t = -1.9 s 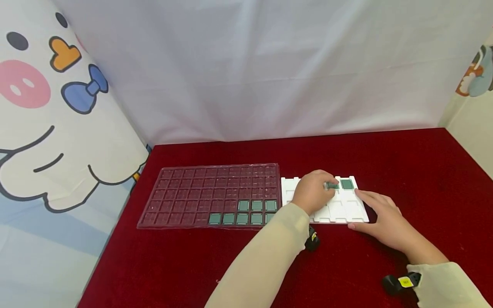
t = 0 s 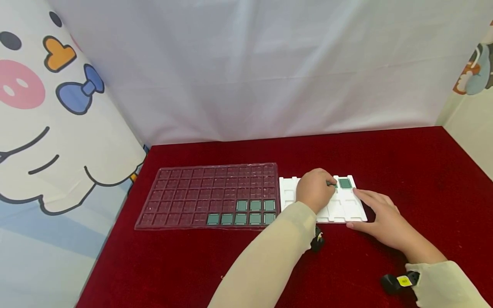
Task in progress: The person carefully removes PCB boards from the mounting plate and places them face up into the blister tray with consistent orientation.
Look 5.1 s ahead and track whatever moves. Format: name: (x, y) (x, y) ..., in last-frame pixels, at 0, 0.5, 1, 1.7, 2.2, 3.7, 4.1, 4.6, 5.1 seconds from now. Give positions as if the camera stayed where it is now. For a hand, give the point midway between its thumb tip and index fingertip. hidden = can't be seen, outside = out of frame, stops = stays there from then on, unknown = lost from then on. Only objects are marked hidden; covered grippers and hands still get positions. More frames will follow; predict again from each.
small green square PCB: (331, 184) (333, 184) (334, 188) (328, 189) (325, 190) (314, 197) (312, 198) (304, 199) (295, 200)
left hand: (326, 183) (328, 183) (330, 187) (323, 187) (321, 189) (309, 195) (307, 196) (299, 197) (291, 198)

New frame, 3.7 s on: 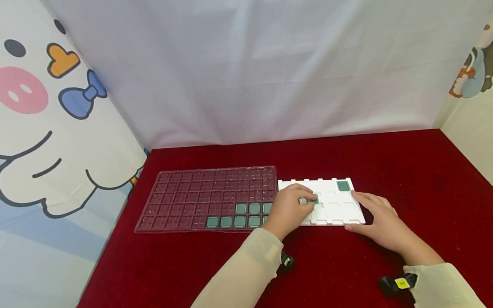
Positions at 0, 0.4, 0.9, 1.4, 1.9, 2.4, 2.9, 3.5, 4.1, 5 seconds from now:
small green square PCB: (313, 199) (310, 201) (302, 202) (293, 202) (284, 202) (277, 202) (269, 203) (260, 202) (247, 201) (234, 203)
left hand: (308, 197) (306, 198) (298, 200) (290, 201) (282, 200) (275, 200) (268, 201) (260, 201) (248, 201) (236, 203)

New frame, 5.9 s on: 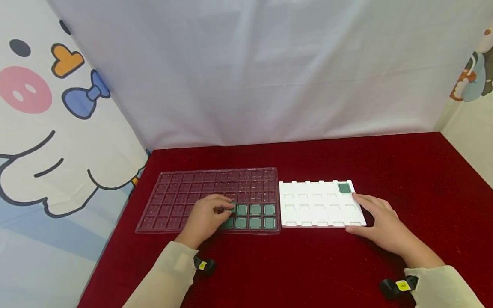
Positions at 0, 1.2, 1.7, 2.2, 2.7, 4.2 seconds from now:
left hand: (231, 206) (230, 207) (229, 207) (230, 205) (231, 205) (258, 199)

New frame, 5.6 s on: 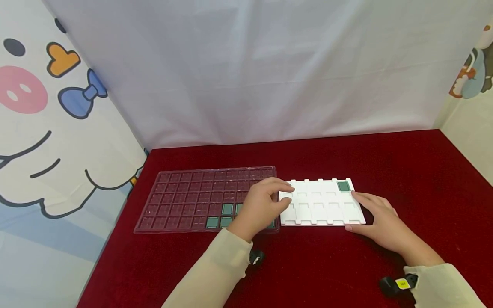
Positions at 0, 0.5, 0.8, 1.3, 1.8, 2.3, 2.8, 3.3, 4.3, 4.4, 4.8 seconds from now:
left hand: (286, 192) (295, 190) (302, 187) (312, 184) (324, 186) (336, 187) (340, 184) (336, 185) stops

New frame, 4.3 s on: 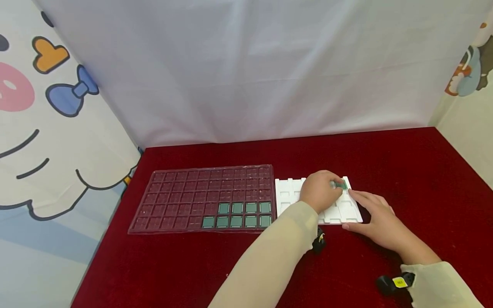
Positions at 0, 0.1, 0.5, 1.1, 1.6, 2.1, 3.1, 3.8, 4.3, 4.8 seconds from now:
small green square PCB: (340, 185) (340, 185) (341, 184) (341, 185) (341, 184) (342, 184) (351, 181) (338, 182) (329, 185) (316, 186)
left hand: (333, 184) (333, 185) (332, 184) (334, 183) (334, 183) (335, 183) (342, 181) (331, 181) (321, 185) (309, 186)

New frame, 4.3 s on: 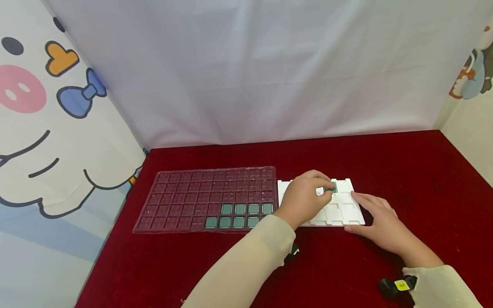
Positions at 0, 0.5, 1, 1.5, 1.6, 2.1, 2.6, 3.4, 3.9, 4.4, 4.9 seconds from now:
small green square PCB: (331, 187) (318, 188) (306, 192) (290, 190) (286, 190) (268, 187) (250, 188) (214, 195) (210, 198) (211, 202) (212, 204)
left hand: (324, 187) (311, 188) (300, 191) (285, 191) (282, 191) (265, 188) (248, 189) (214, 195) (210, 198) (211, 202) (212, 204)

